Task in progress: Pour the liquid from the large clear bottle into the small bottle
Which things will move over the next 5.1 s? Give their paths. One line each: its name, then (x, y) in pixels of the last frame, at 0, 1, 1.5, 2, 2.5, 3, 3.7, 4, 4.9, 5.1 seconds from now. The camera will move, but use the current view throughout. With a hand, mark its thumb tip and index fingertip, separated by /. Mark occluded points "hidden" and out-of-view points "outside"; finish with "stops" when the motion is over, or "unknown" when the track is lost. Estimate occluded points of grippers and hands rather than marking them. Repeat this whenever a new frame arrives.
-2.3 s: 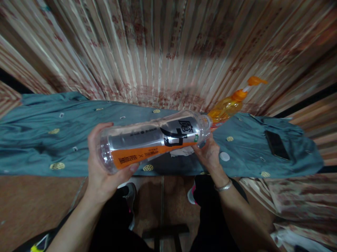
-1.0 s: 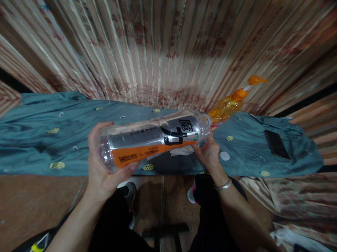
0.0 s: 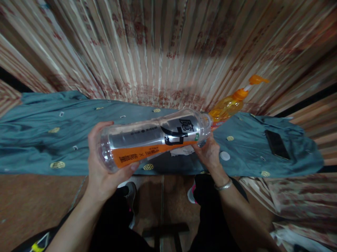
left hand: (142, 165)/(117, 122) (139, 160)/(114, 127) (138, 161)/(113, 128) (139, 160)/(113, 130) (138, 161)/(112, 130) (140, 163)/(113, 130) (139, 163)/(111, 130) stops

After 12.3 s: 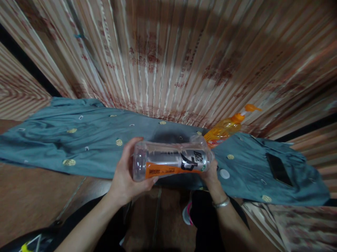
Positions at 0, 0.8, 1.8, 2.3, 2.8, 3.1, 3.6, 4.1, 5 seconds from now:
large clear bottle with orange and silver label: (171, 160) (149, 137) (147, 140) (145, 139) (147, 136) stops
small clear bottle with pink label: (200, 143) (199, 138) (191, 138) (194, 136) (195, 136) (193, 138) (191, 139) stops
left hand: (157, 173)/(141, 140) (132, 147)/(129, 139) (133, 151)/(131, 145) (131, 148)/(128, 144) (132, 145)/(132, 138) (135, 147)/(133, 139) (135, 146)/(132, 137) (135, 145)/(131, 134) (136, 147)/(130, 138)
right hand: (195, 157)/(196, 148) (193, 143)/(199, 141) (186, 147)/(192, 136) (189, 145)/(195, 138) (189, 144)/(194, 141) (188, 146)/(193, 140) (187, 148)/(192, 139) (188, 148)/(192, 138) (184, 147)/(190, 139)

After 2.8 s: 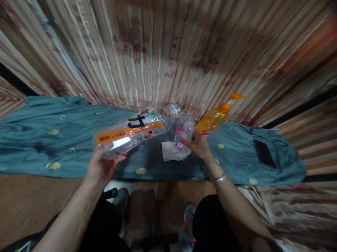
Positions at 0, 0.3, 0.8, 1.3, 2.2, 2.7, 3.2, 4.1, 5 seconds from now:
left hand: (116, 143)/(117, 136) (119, 145)/(119, 136) (119, 144)/(117, 135) (119, 143)/(116, 132) (119, 145)/(114, 136) (120, 147)/(105, 127) (119, 145)/(114, 130) (119, 144)/(116, 133) (121, 145)/(115, 129)
right hand: (179, 137)/(184, 134) (178, 140)/(184, 133) (178, 142)/(182, 132) (178, 142)/(182, 131) (175, 141)/(180, 133) (174, 142)/(181, 131) (172, 145)/(180, 131) (175, 143)/(179, 131) (174, 142)/(179, 132)

